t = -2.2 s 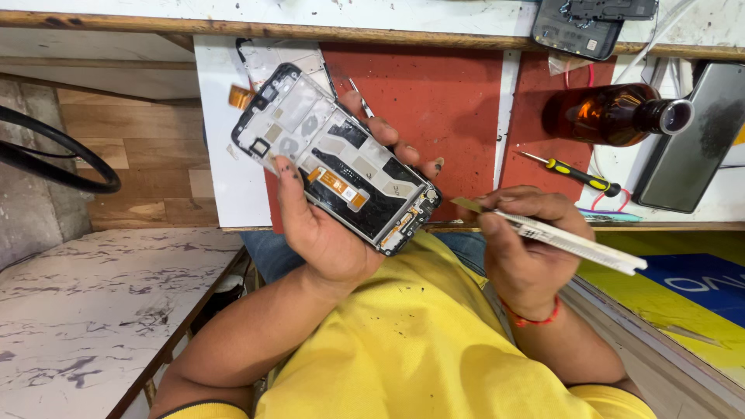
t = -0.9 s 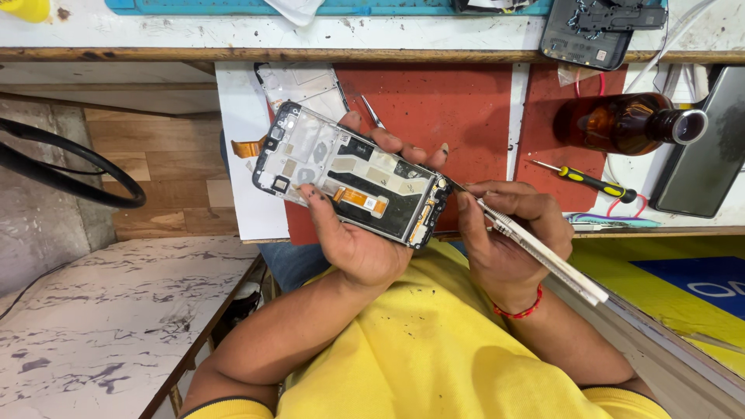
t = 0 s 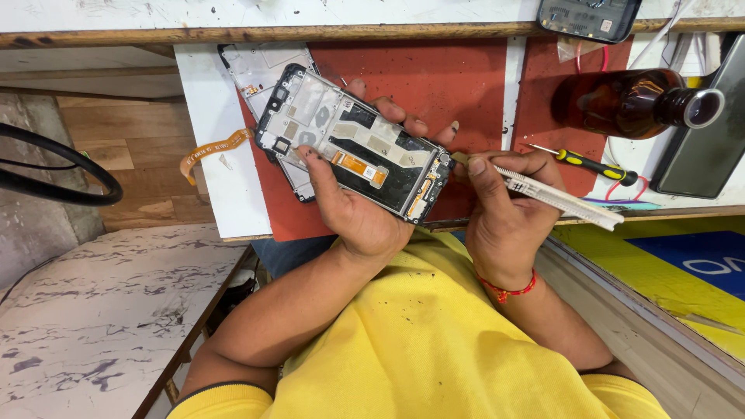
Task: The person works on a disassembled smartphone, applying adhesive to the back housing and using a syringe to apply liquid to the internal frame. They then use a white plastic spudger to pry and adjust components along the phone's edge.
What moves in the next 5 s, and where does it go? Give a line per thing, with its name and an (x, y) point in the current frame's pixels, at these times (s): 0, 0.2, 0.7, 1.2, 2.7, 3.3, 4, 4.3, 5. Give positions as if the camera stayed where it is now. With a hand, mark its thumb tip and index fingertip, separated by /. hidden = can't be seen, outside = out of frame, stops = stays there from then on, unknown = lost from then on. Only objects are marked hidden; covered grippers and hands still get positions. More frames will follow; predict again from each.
phone frame with black panel and orange connector: (353, 144) (354, 147) (354, 152) (360, 148) (422, 140) (430, 140) (473, 109) (454, 114) (454, 114)
white-handled blade tool: (545, 194) (542, 212) (546, 192) (556, 193) (492, 222) (510, 244) (585, 276) (572, 278) (555, 278)
small round vibration motor: (445, 157) (445, 157) (445, 157) (445, 157) hidden hidden (537, 204) hidden hidden
left hand: (296, 152)/(363, 102) (301, 161)/(363, 98) (299, 166)/(367, 107) (308, 148)/(374, 98) (408, 107)/(456, 111) (402, 103)/(455, 107) (496, 124)/(462, 74) (472, 189)/(414, 121) (209, 158)/(195, 153)
right hand: (479, 164)/(501, 166) (475, 165)/(505, 180) (491, 169)/(512, 168) (496, 169)/(520, 168) (472, 195)/(476, 185) (492, 195)/(500, 193) (540, 203)/(549, 201) (530, 204)/(538, 200) (520, 202)/(528, 201)

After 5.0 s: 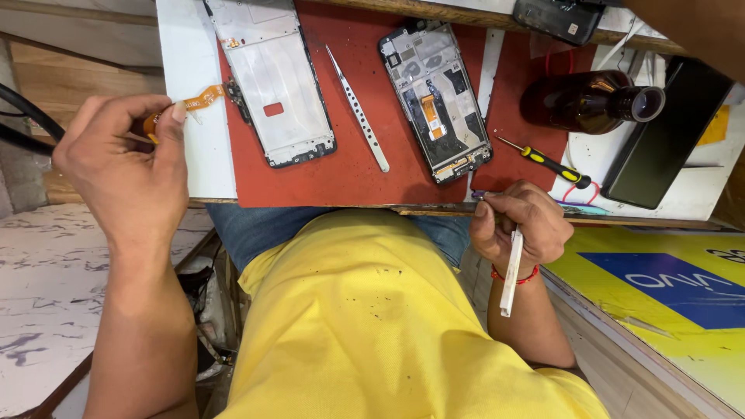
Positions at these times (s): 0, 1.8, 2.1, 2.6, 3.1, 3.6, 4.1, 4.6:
white-handled blade tool: (512, 268) (503, 270) (435, 255) (397, 184) (510, 185) (554, 153) (512, 173) (512, 173)
small round vibration motor: hidden (477, 195) (439, 164) (377, 113) stops
left hand: (178, 114)/(164, 106) (491, 68)/(462, 88) (312, 150)/(300, 137) (303, 155)/(288, 144) (290, 155)/(277, 145) (397, 51)/outside outside (354, 228)/(348, 212)
right hand: (486, 193)/(493, 194) (483, 194)/(491, 193) (432, 174)/(435, 179) (402, 123)/(392, 115) (524, 184)/(541, 176) (565, 173)/(583, 170) (482, 175)/(515, 177) (366, 204)/(372, 181)

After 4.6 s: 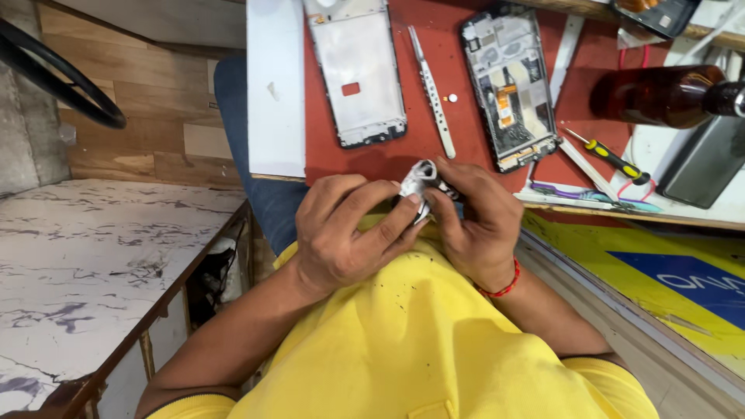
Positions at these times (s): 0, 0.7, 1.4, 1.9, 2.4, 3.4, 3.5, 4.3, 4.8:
crumpled glue tube with black nozzle: (421, 186) (487, 169) (455, 157) (447, 159) (439, 161) (445, 165) (444, 165) (517, 152) (434, 161)
left hand: (417, 213)/(418, 196) (393, 185)/(372, 134) (374, 155)/(365, 132) (374, 151)/(365, 129) (375, 150)/(362, 134) stops
right hand: (428, 190)/(437, 167) (466, 177)/(485, 154) (447, 153)/(453, 136) (441, 153)/(445, 138) (437, 151)/(439, 143) (442, 156)/(443, 145) (443, 156)/(443, 145) (497, 142)/(519, 131) (435, 144)/(436, 144)

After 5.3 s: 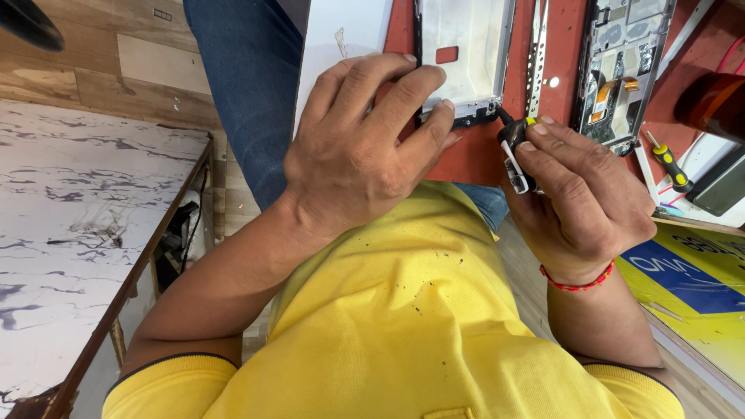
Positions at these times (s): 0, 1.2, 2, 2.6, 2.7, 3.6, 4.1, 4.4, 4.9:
crumpled glue tube with black nozzle: (516, 157) (518, 154) (606, 189) hidden hidden (617, 175) (606, 198) (603, 199) (533, 164)
right hand: (516, 140)/(525, 145) (516, 150)/(528, 140) (584, 191)/(614, 182) (589, 127)/(605, 121) (586, 118)/(597, 109) (618, 164)/(658, 130) (582, 206)/(618, 175) (570, 189)/(590, 176) (514, 147)/(538, 137)

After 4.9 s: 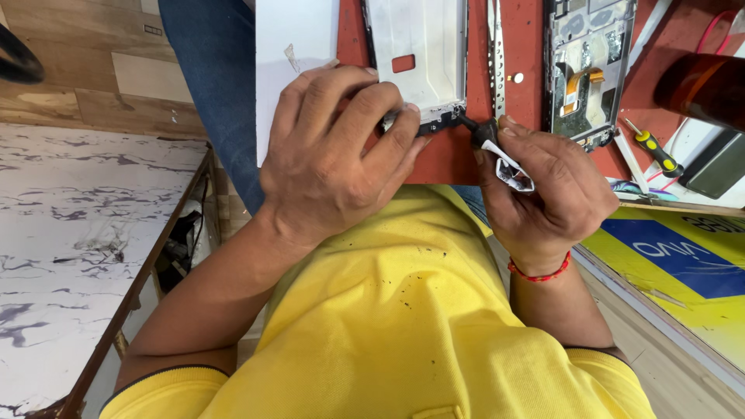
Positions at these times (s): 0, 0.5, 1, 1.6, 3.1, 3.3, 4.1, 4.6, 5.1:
crumpled glue tube with black nozzle: (504, 162) (495, 157) (492, 154) (494, 152) hidden hidden (613, 148) stops
small round vibration motor: (518, 78) (518, 78) (518, 78) (518, 78) (512, 75) (517, 88) (457, 106) stops
right hand: (488, 145)/(507, 134) (483, 145)/(496, 130) (492, 153)/(495, 130) (502, 152)/(490, 126) (546, 103)/(541, 89) (552, 117)/(542, 104) (496, 125)/(477, 112) (500, 129)/(481, 113) (460, 144)/(454, 123)

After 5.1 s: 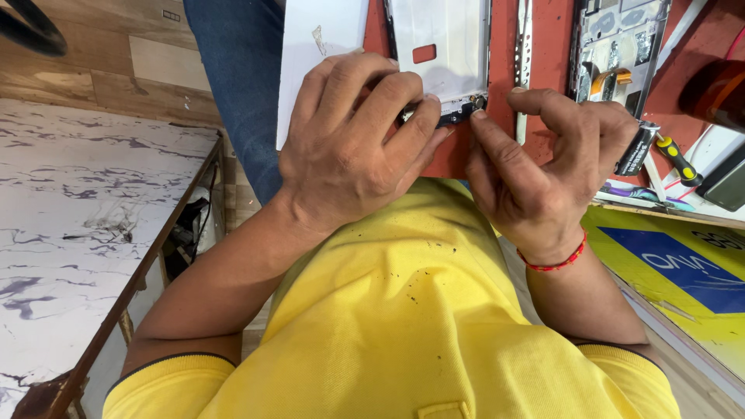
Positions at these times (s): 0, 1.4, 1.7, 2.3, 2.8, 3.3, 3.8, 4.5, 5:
phone frame with black panel and orange connector: (617, 61) (617, 61) (617, 61) (617, 61) (617, 61) (617, 61) (617, 61) (622, 75) (626, 106)
crumpled glue tube with black nozzle: (636, 148) (636, 148) (636, 148) (636, 148) (624, 163) (738, 172) (739, 181) stops
left hand: (437, 124)/(423, 104) (432, 126)/(423, 106) (423, 126)/(421, 106) (430, 132)/(425, 125) (460, 146)/(428, 145) (485, 194)/(468, 189) (466, 171)/(444, 161) (415, 105)/(393, 77) (417, 126)/(388, 48)
right hand: (478, 139)/(475, 117) (506, 132)/(483, 105) (562, 127)/(571, 110) (581, 164)/(650, 163) (590, 159)/(626, 156) (700, 183)/outside (531, 156)/(665, 97) (560, 145)/(675, 108) (572, 182)/(674, 98)

